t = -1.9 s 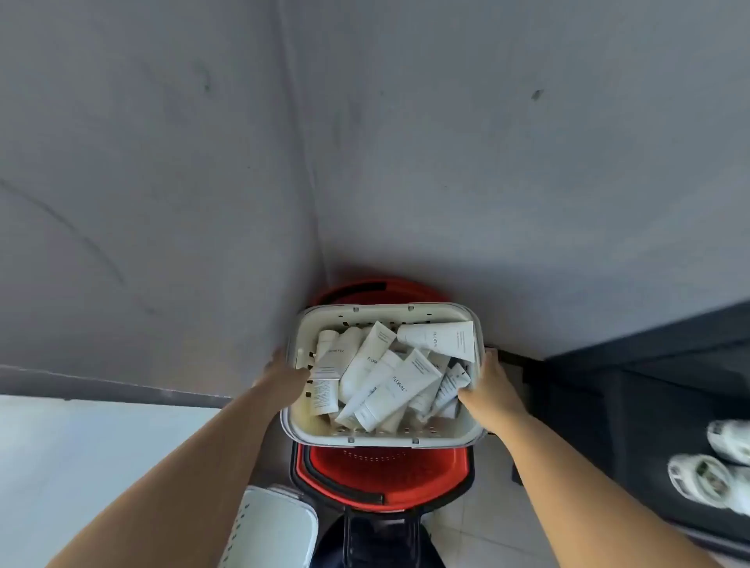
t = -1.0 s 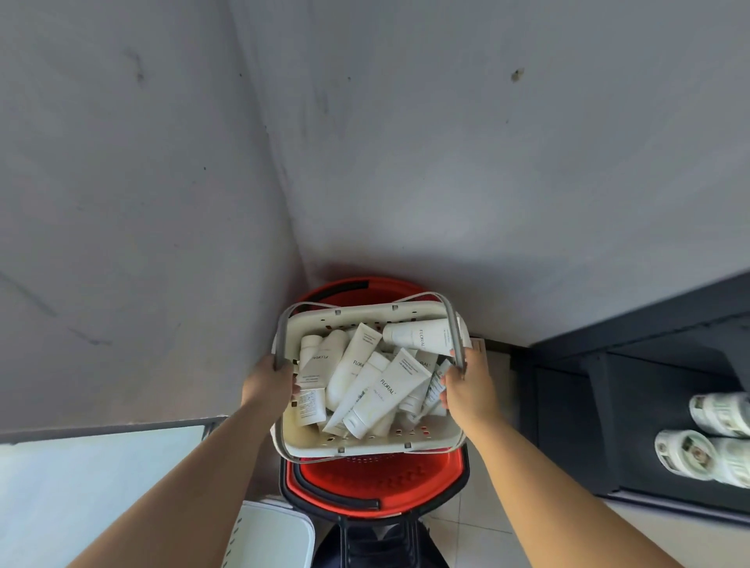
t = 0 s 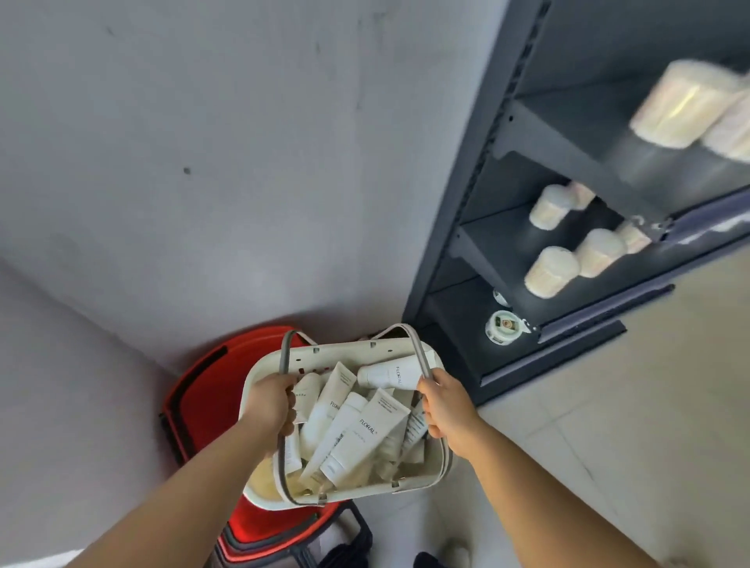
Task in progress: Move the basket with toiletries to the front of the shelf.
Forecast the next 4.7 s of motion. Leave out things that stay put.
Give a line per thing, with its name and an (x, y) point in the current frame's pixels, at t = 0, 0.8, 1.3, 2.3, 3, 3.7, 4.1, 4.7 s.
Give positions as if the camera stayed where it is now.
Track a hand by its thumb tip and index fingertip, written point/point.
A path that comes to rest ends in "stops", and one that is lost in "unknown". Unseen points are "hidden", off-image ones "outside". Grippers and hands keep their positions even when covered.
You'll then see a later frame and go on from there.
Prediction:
white plastic basket with gray handles: (343, 424) (655, 533) outside outside outside outside outside outside
left hand: (294, 381)/(289, 390) (585, 457)/(596, 469) (704, 455)/(721, 468) outside outside outside outside outside
right hand: (424, 385)/(421, 393) (748, 522)/outside outside outside outside outside outside outside

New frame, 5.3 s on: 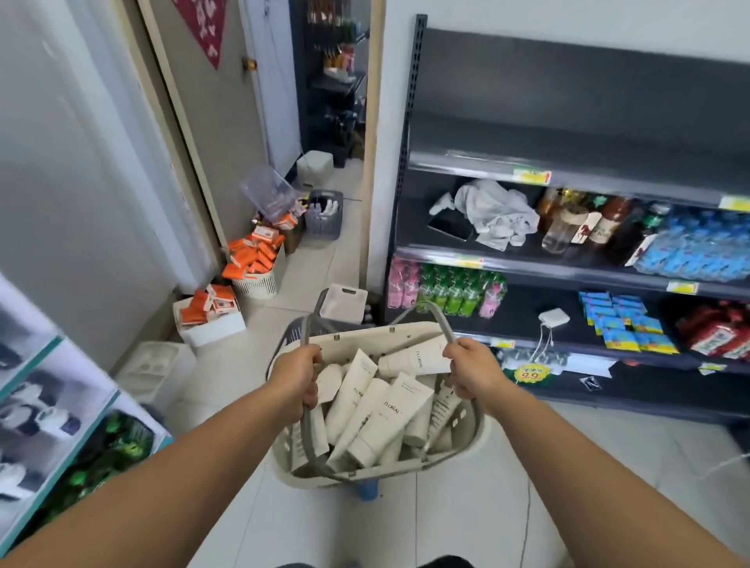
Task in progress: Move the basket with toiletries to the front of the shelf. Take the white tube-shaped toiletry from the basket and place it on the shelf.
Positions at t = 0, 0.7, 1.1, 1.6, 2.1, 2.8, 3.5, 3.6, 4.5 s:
white plastic basket with gray handles: (380, 404) (336, 344) (334, 346) (334, 345) (332, 347) (331, 359) (335, 353) stops
white Floral tube: (328, 382) (328, 382) (328, 382) (328, 382) (328, 382) (328, 382) (328, 382) (323, 304) (413, 117)
white Floral tube: (391, 418) (391, 418) (391, 418) (391, 418) (391, 418) (391, 418) (391, 418) (363, 291) (452, 92)
left hand: (319, 364)/(312, 364) (293, 310)/(291, 309) (303, 316)/(306, 313) (307, 316)/(311, 313) (309, 323)/(314, 320) (319, 367)/(292, 377) (337, 355)/(305, 339) (321, 353)/(302, 340) (359, 162)/(361, 155)
right hand: (450, 354)/(450, 357) (372, 258)/(375, 259) (352, 254)/(356, 255) (352, 253)/(354, 257) (358, 256)/(360, 258) (367, 269)/(361, 263) (355, 288)/(355, 284) (354, 305)/(356, 303) (405, 163)/(402, 150)

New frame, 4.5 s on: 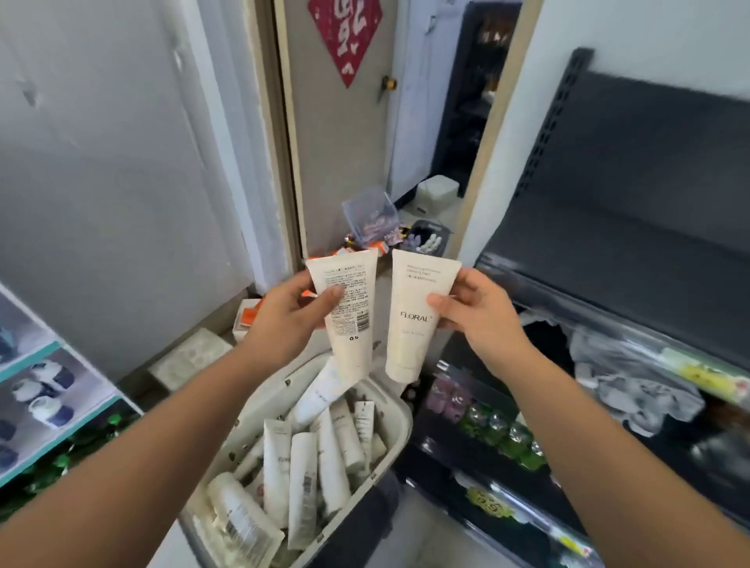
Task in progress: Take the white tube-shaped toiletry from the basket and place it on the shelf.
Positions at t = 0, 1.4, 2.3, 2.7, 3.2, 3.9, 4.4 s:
white Floral tube: (347, 310) (651, 169) (646, 153) stops
white Floral tube: (417, 314) (720, 198) (706, 191) stops
left hand: (338, 289)/(347, 279) (654, 148)/(654, 144) (613, 187)/(599, 165) (575, 235)/(570, 203) (427, 279)/(412, 239) (234, 436)/(222, 392) (246, 512)/(232, 477)
right hand: (430, 299)/(433, 276) outside (730, 221)/(736, 215) (662, 246)/(660, 225) (496, 251)/(483, 219) (305, 378)/(295, 348) (314, 469)/(294, 451)

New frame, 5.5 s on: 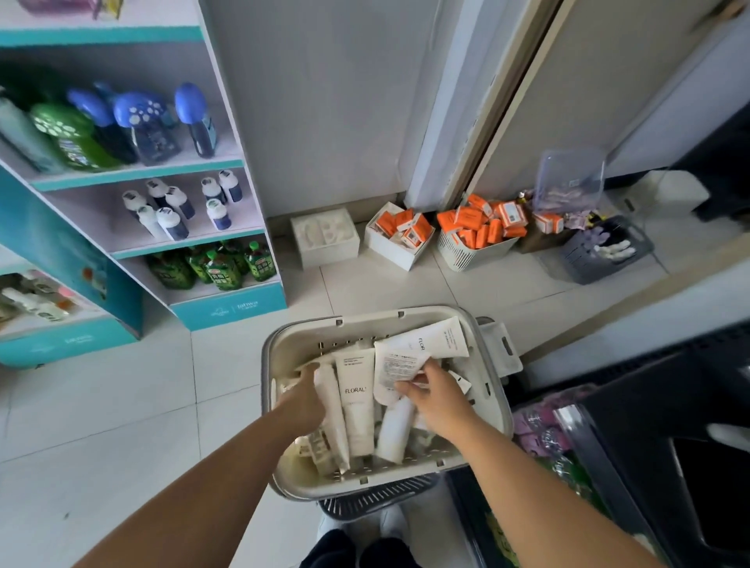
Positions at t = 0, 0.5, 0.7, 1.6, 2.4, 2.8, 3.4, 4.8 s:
white Floral tube: (330, 412) (339, 425) (355, 369) hidden outside outside hidden hidden
white Floral tube: (396, 369) (411, 376) (441, 360) hidden outside outside hidden hidden
left hand: (311, 409)/(317, 365) (327, 409)/(346, 395) (356, 363)/(353, 346) outside outside outside outside (347, 378)/(333, 353)
right hand: (394, 384)/(397, 363) (406, 385)/(412, 361) (435, 369)/(442, 349) outside outside outside outside (429, 387)/(427, 350)

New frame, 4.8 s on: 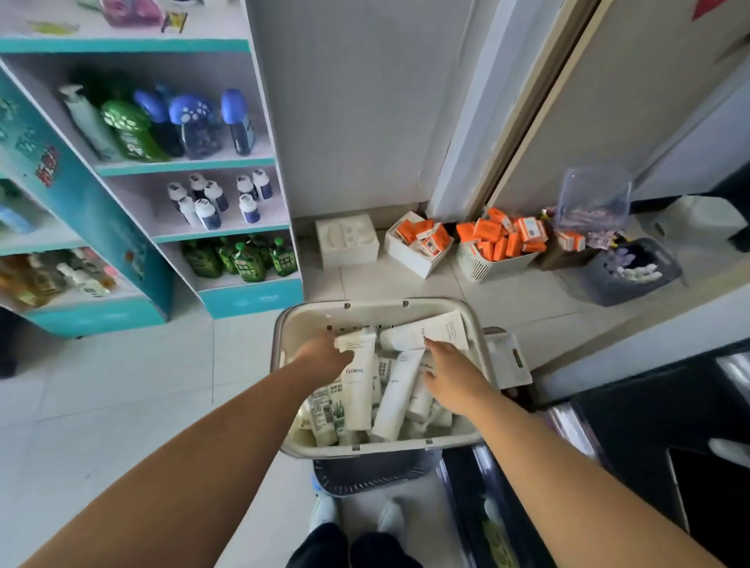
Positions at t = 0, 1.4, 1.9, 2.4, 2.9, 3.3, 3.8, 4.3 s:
white Floral tube: (357, 378) (547, 277) outside outside outside outside stops
white Floral tube: (397, 395) (608, 304) hidden hidden outside outside stops
left hand: (350, 355)/(340, 333) (532, 288)/(531, 250) outside outside outside outside outside (461, 260)/(476, 209)
right hand: (425, 370)/(427, 337) (588, 311)/(625, 278) unknown

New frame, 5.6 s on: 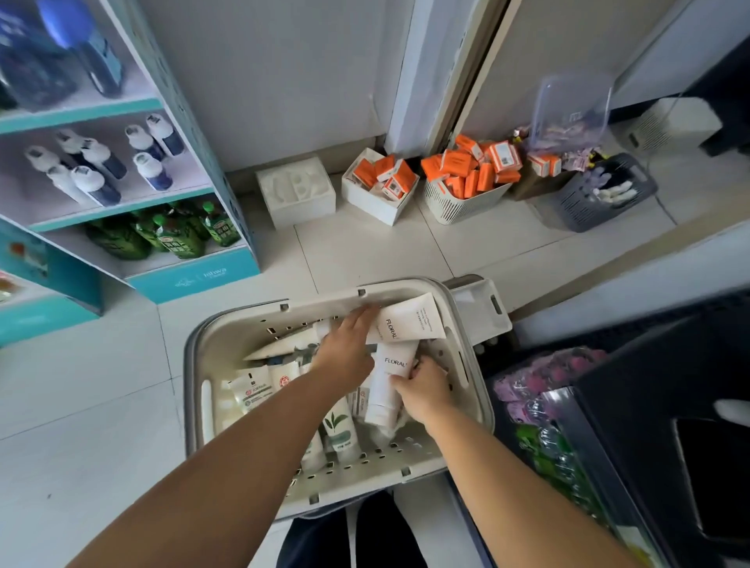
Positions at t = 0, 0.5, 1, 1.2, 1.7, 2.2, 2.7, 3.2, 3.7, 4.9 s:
white Floral tube: (404, 321) (381, 327) (372, 327) (420, 319) outside outside outside outside outside hidden
white Floral tube: (389, 381) (392, 370) (442, 348) (511, 351) outside hidden hidden outside outside hidden
left hand: (362, 355)/(375, 305) (373, 342)/(366, 314) (374, 346)/(365, 320) (420, 340)/(410, 312) outside outside outside outside outside (287, 340)/(277, 283)
right hand: (389, 378)/(404, 369) (384, 380)/(409, 355) (431, 371)/(446, 337) (483, 373)/(508, 333) outside unknown

